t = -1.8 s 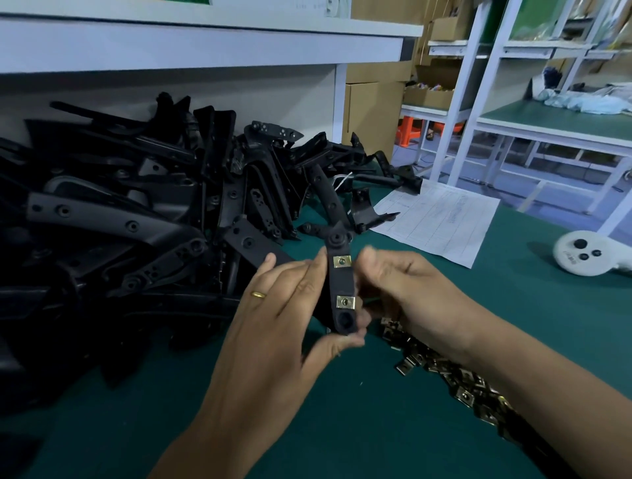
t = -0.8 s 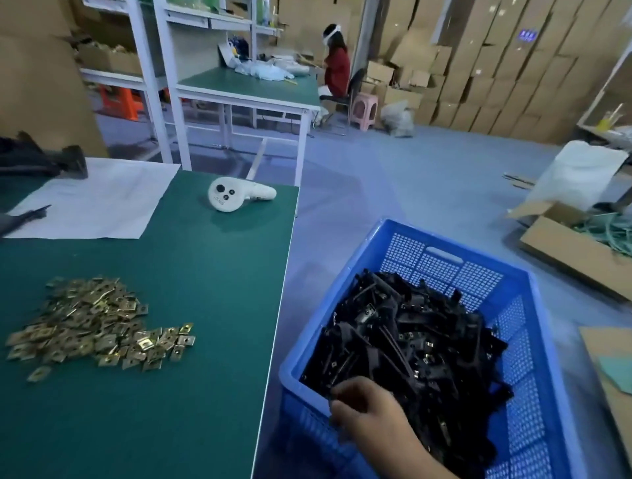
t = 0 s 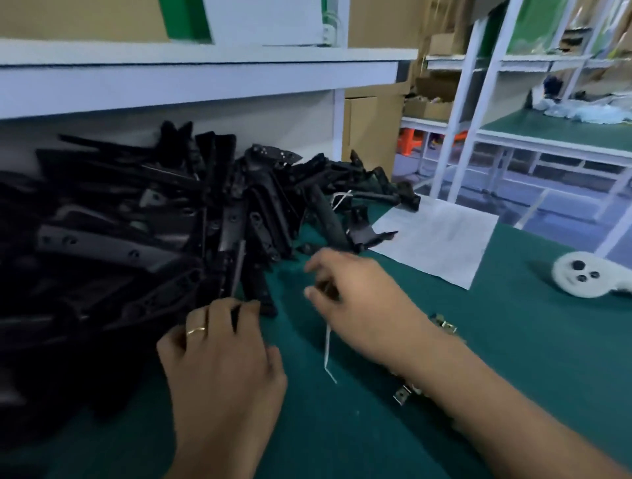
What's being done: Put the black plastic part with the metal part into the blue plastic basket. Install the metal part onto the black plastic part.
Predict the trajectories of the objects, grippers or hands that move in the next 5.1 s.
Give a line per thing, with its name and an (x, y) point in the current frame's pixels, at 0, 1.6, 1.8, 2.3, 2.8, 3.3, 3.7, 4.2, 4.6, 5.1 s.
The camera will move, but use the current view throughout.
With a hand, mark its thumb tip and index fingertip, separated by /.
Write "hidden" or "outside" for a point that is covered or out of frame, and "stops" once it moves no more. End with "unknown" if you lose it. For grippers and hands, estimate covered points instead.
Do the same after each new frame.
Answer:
black plastic bracket: hidden (341, 290) (345, 298) (341, 320) (332, 315) (335, 311) (341, 313) (339, 314) (343, 316) (344, 317)
brass metal clip: hidden hidden hidden (402, 301) (362, 282) (353, 294) (360, 291) (355, 292) (363, 294) (365, 292)
left hand: (259, 360)/(251, 316) (352, 324)/(330, 246) (352, 338)/(340, 273) (326, 335)/(328, 272) (323, 326)/(313, 269) (325, 323)/(316, 265) (329, 330)/(327, 266) (328, 334)/(330, 269) (332, 339)/(339, 279) (337, 338)/(352, 279)
right hand: (306, 287)/(305, 273) (372, 298)/(353, 307) (405, 287)/(409, 291) (397, 299)/(400, 289) (369, 284)/(361, 277) (356, 286)/(346, 303) (364, 284)/(359, 300) (358, 285)/(353, 300) (368, 289)/(349, 297) (369, 288)/(335, 262)

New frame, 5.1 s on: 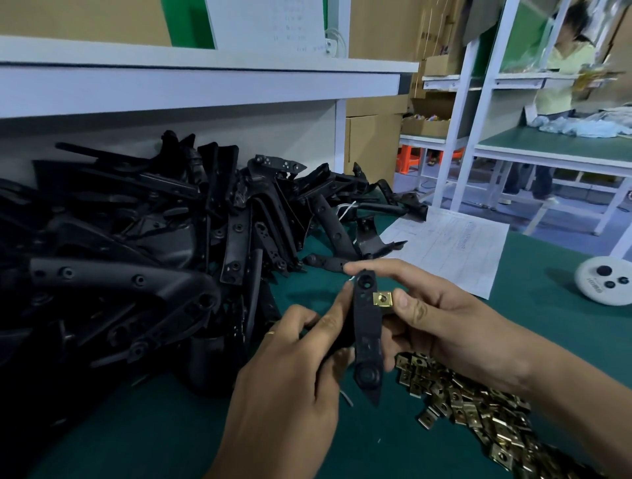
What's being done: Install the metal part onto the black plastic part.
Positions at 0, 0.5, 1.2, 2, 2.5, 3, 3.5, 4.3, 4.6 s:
black plastic bracket: (362, 328) (370, 330) (340, 313) (343, 311) (341, 311) (335, 310) (337, 312) (351, 314) (355, 315)
brass metal clip: (383, 299) (377, 305) (343, 281) (345, 282) (344, 281) (338, 278) (339, 279) (353, 286) (359, 293)
brass metal clip: hidden hidden hidden hidden hidden (385, 340) (386, 312) (371, 325) (373, 327)
left hand: (354, 353)/(371, 284) (356, 349)/(367, 283) (334, 343)/(337, 276) (332, 343)/(330, 273) (333, 342)/(331, 274) (347, 339)/(338, 285) (342, 342)/(342, 278) (343, 344)/(337, 275) (343, 345)/(337, 277)
right hand: (388, 295)/(349, 268) (395, 282)/(372, 279) (417, 336)/(420, 335) (402, 328)/(392, 323) (390, 334)/(397, 345) (385, 348)/(404, 350) (379, 325)/(391, 318) (375, 330)/(374, 328) (375, 333)/(381, 337)

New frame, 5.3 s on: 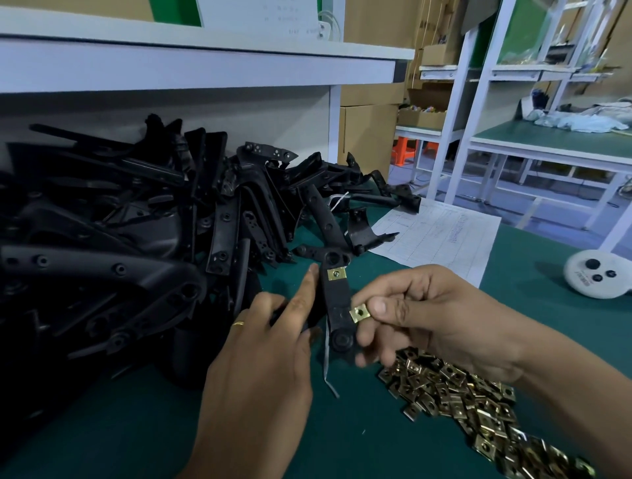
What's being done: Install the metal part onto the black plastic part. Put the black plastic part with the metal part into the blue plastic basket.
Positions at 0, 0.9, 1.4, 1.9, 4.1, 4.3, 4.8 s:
black plastic bracket: (333, 301) (326, 296) (321, 292) (323, 294) hidden hidden hidden
brass metal clip: (337, 274) (327, 271) (323, 268) (323, 267) hidden hidden hidden
brass metal clip: (359, 313) (354, 305) (351, 300) (348, 302) hidden hidden hidden
left hand: (319, 334)/(323, 263) (321, 331)/(316, 264) (318, 331)/(311, 260) (318, 331)/(314, 263) unknown
right hand: (368, 308)/(347, 315) (363, 297)/(362, 308) (359, 295)/(357, 308) (357, 298)/(356, 308) unknown

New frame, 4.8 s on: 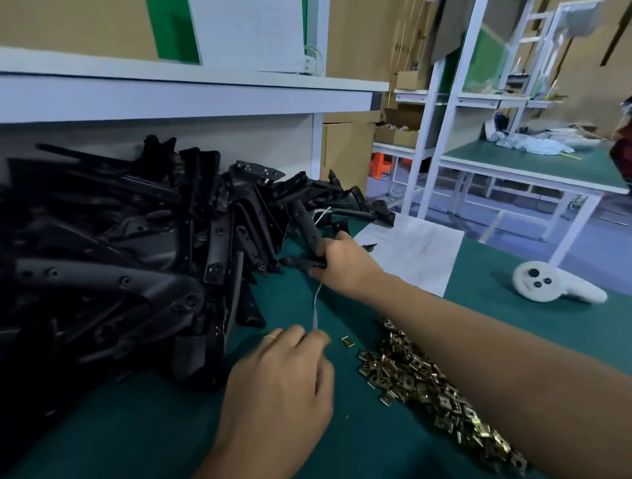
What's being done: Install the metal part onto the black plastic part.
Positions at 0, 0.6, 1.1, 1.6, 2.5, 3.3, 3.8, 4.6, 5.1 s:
black plastic bracket: (312, 237) (313, 210) (341, 322) (305, 297) (314, 307) (320, 311) (335, 325) (353, 339) (346, 323)
brass metal clip: (348, 341) (348, 341) (347, 341) (346, 340) (342, 277) (335, 289) (353, 301) (358, 315) (355, 296)
left hand: (321, 365)/(331, 353) (321, 348)/(331, 334) (333, 354)/(336, 285) (311, 320)/(301, 255) (314, 325)/(299, 258) (317, 331)/(305, 262) (331, 346)/(332, 280) (329, 353)/(338, 277) unknown
right hand: (310, 271)/(322, 259) (337, 232)/(348, 228) (348, 283)/(330, 289) (347, 349)/(346, 334) (349, 278)/(335, 276) (343, 289)/(335, 286) (361, 300)/(337, 275) (337, 353)/(345, 359) unknown

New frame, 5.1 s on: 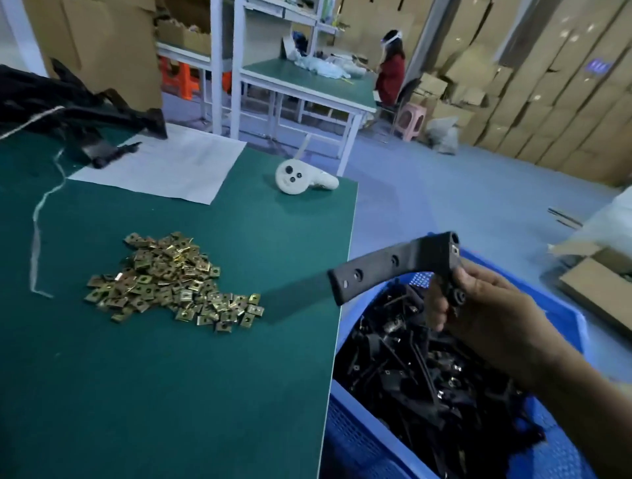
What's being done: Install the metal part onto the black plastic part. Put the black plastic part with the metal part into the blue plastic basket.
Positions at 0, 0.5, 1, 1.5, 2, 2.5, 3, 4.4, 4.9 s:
black plastic bracket: outside outside outside (14, 236) outside outside outside hidden hidden
brass metal clip: (2, 204) outside outside (46, 200) (29, 194) (7, 190) outside hidden hidden
brass metal clip: hidden hidden hidden hidden (87, 214) (81, 198) (41, 214) hidden hidden

